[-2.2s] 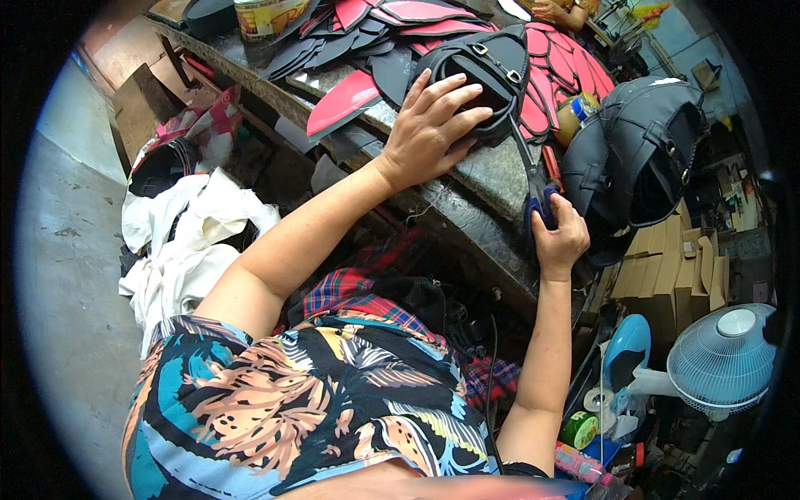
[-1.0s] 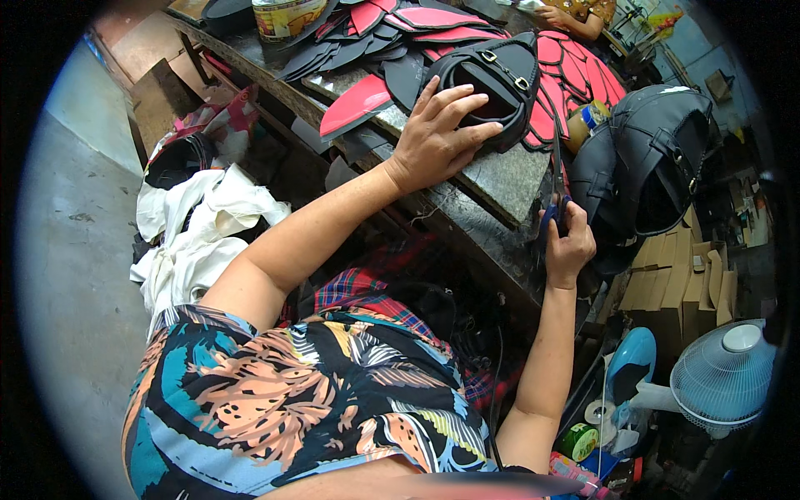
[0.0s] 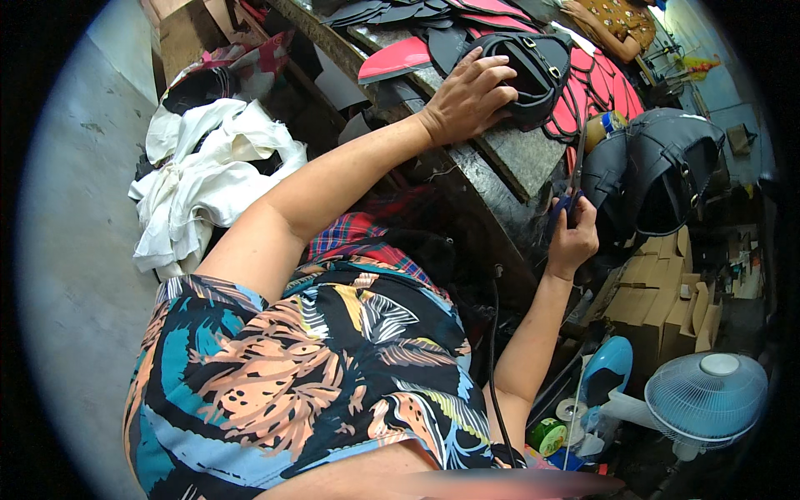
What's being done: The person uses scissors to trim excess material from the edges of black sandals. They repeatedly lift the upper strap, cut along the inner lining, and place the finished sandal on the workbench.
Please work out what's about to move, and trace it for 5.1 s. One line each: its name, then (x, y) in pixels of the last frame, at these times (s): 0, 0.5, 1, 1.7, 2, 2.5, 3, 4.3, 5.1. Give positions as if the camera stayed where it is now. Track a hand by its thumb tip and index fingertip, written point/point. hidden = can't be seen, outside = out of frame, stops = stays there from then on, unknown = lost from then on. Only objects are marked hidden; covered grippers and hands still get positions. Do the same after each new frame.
blue-handled scissors: (575, 185) (579, 191) (587, 251) (535, 318) (525, 316) (528, 312) (532, 309) (589, 232) (598, 229)
black buckled sandal upper with white lining: (525, 75) (525, 69) (540, 204) (537, 218) (537, 216) (531, 217) (529, 216) (525, 222) (525, 225)
left hand: (506, 113)/(518, 96) (509, 98)/(516, 88) (496, 274)/(497, 267) (495, 280)/(528, 238) (495, 272)/(526, 232) (491, 269)/(522, 232) (490, 268)/(522, 232) (522, 174)/(522, 165) (520, 177)/(525, 168)
right hand: (554, 198)/(576, 198) (566, 201)/(583, 200) (563, 268)/(569, 261) (511, 337)/(529, 335) (505, 337)/(524, 335) (507, 339)/(527, 338) (519, 336)/(530, 334) (612, 277)/(630, 256) (621, 277)/(639, 257)

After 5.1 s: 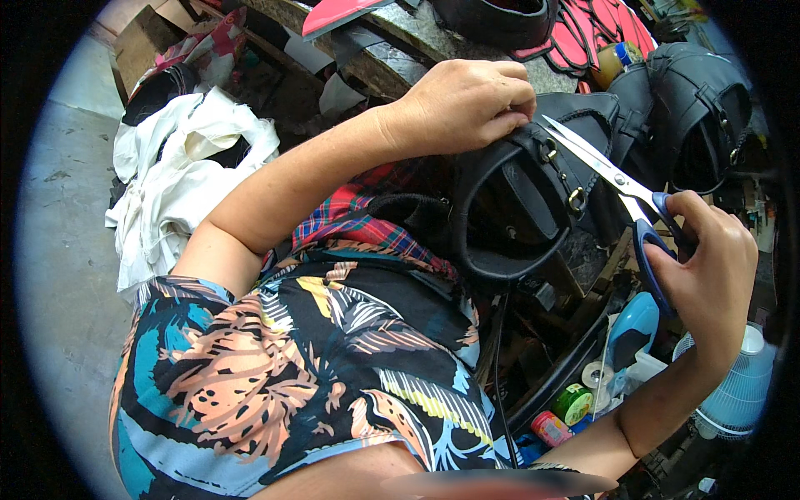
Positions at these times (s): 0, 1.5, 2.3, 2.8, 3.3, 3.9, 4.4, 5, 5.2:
blue-handled scissors: (621, 181) (724, 324) (598, 229) (600, 224) (605, 223) (598, 211) (617, 214) (553, 211) (556, 211)
black buckled sandal upper with white lining: (531, 177) (624, 121) (532, 166) (523, 171) (523, 164) (522, 168) (527, 160) (561, 143) (555, 140)
left hand: (518, 120)/(522, 108) (534, 153)/(541, 109) (556, 141)/(580, 139) (553, 140)/(565, 139) (554, 136)/(567, 131) (559, 140)/(567, 134) (506, 82)/(506, 26) (489, 123)/(519, 119) (493, 127)/(504, 125)
right hand: (652, 242)/(673, 218) (692, 310)/(730, 298) (607, 278)/(628, 262) (604, 268)/(629, 258) (613, 268)/(637, 259) (604, 258)/(630, 248) (619, 270)/(644, 256) (558, 260)/(585, 247) (560, 259)/(587, 246)

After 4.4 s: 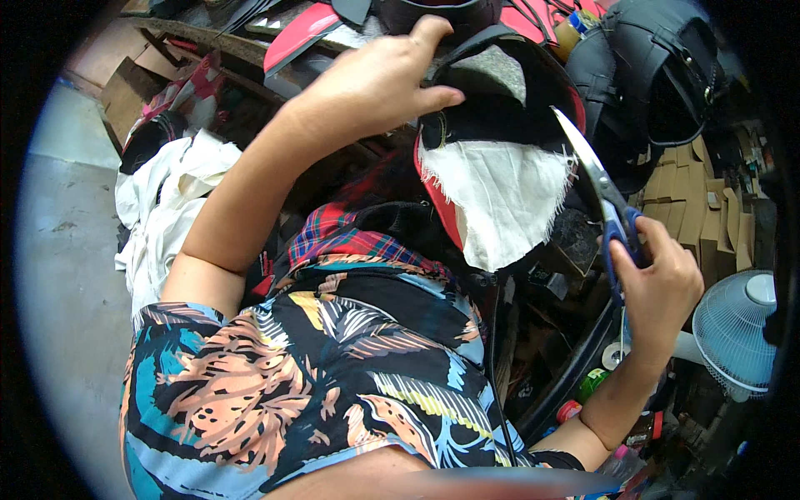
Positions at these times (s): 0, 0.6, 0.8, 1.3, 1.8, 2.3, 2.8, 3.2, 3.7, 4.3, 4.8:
blue-handled scissors: (604, 185) (539, 196) (542, 195) (544, 192) (508, 174) (635, 218) (680, 255) (708, 183) (746, 135) (734, 87) (724, 98)
black buckled sandal upper with white lining: (498, 147) (533, 124) (527, 123) (520, 125) (518, 123) (537, 130) (613, 31) (669, 80) (678, 64) (665, 70) (666, 57)
left hand: (461, 75)/(449, 20) (456, 119)/(485, 109) (462, 122)/(473, 119) (465, 100)/(471, 88) (471, 94)/(481, 84) (461, 128)/(495, 123) outside (656, 27)/(663, 27) unknown
right hand: (616, 243)/(640, 224) (552, 244)/(577, 226) (554, 243)/(579, 225) (551, 236)/(577, 216) (521, 225)/(548, 210) (610, 263)/(630, 247) (647, 280)/(655, 263) (679, 198)/(678, 192) (710, 131)/(723, 140) (709, 92)/(710, 95) (701, 93)/(705, 106)

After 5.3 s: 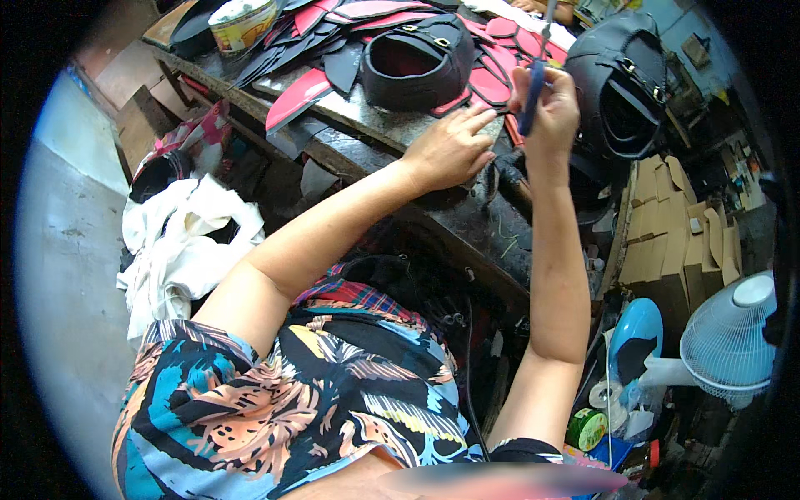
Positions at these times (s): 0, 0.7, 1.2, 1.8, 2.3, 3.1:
blue-handled scissors: (541, 52) (516, 76) (527, 87) (515, 77) (537, 78) (536, 211)
black buckled sandal upper with red interior: (419, 62) (419, 62) (419, 62) (419, 62) (427, 103) (441, 159)
left hand: (489, 156)/(494, 137) (490, 157)/(484, 148) (494, 162)/(488, 155) (475, 144)/(481, 120) (467, 187)/(462, 162) (489, 139)/(494, 129)
right hand: (524, 73)/(530, 71) (499, 92)/(503, 96) (512, 96)/(510, 106) (502, 91)/(500, 100) (519, 99)/(523, 100) (539, 253)/(554, 244)

